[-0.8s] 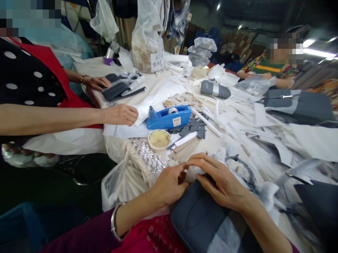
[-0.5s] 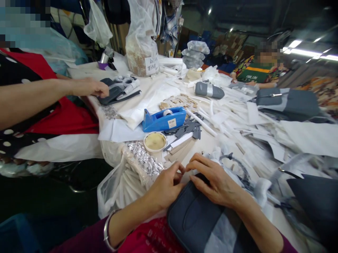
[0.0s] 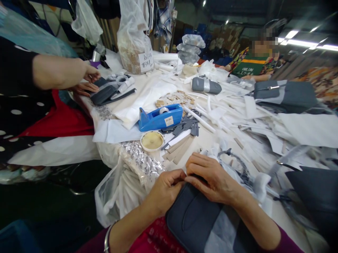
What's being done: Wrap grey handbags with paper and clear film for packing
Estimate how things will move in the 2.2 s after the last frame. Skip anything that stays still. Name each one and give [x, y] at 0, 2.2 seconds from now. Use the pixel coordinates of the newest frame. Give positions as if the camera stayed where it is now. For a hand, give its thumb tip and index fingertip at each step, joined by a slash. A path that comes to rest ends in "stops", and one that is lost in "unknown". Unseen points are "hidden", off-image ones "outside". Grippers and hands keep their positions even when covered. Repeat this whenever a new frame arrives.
grey handbag: [205, 221] [250, 85]
left hand: [190, 182]/[188, 193] [229, 71]/[217, 73]
right hand: [187, 178]/[192, 183] [283, 75]/[275, 85]

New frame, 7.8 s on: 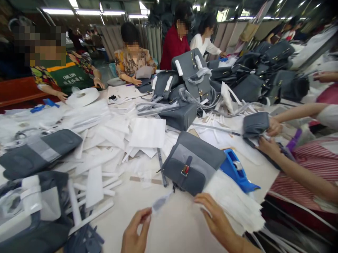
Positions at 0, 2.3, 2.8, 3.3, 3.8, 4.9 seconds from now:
grey handbag: [191, 163] outside outside outside outside outside
left hand: [157, 210]/[155, 205] outside outside outside outside outside
right hand: [203, 209]/[193, 204] outside [215, 246]/[209, 234] outside outside outside

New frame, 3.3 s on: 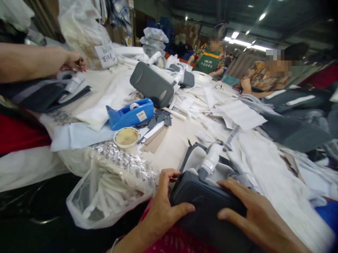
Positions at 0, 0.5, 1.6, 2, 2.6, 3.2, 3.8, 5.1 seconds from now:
grey handbag: [209, 200] [200, 200] [217, 201] [225, 203] [222, 205] [226, 206] [217, 199] [214, 199]
left hand: [193, 208]/[180, 176] [174, 181]/[183, 190] [192, 187]/[175, 164] [207, 183]/[187, 161] [198, 184]/[189, 166] [207, 185]/[200, 174] [206, 175]/[197, 169] [230, 179]/[228, 175]
right hand: [218, 205]/[216, 185] [214, 216]/[211, 193] [287, 252]/[276, 248] [276, 241]/[268, 239] [259, 216]/[261, 202] [257, 206]/[253, 198] [247, 190]/[245, 195] [240, 187]/[242, 186]

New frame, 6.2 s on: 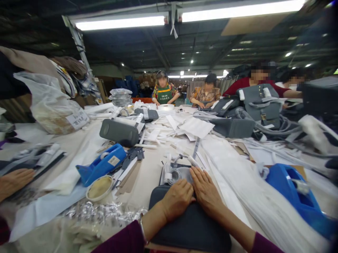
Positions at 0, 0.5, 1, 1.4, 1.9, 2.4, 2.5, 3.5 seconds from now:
grey handbag: [189, 214] [182, 191] [189, 194] [188, 211] [190, 212] [192, 213] [191, 214] [189, 214]
white foam tube: hidden hidden hidden [230, 167] [241, 202] [212, 186] hidden hidden
left hand: [196, 201]/[193, 192] [200, 202]/[193, 190] [198, 205]/[192, 188] [198, 203]/[194, 189] [199, 202]/[195, 191] [201, 205]/[196, 190] [201, 206]/[196, 190] [199, 198]/[194, 193]
right hand: [197, 184]/[190, 171] [164, 145]/[161, 145] [162, 135]/[158, 133] [249, 172]/[245, 169] [271, 215]/[259, 209] [218, 193]/[213, 193] [214, 193]/[211, 196] [217, 199]/[213, 186]

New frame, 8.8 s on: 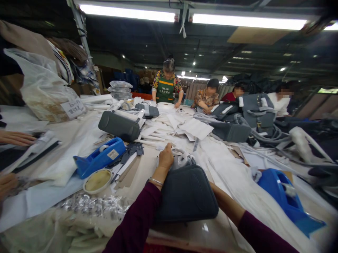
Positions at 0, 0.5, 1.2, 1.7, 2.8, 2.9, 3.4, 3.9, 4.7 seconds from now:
grey handbag: [185, 193] [185, 197] [183, 198] [182, 201] [183, 200] [183, 199] [182, 198] stops
translucent wrapping strip: hidden outside [180, 239] [180, 164] [178, 187] [179, 186] [181, 192] [181, 194] [180, 189]
left hand: [169, 154]/[172, 148] [175, 157]/[179, 153] [176, 151]/[175, 143] [174, 161]/[176, 152] [173, 164]/[180, 161] [174, 162]/[180, 159] [179, 208]/[189, 197] [180, 214]/[189, 199] [180, 217]/[189, 200]

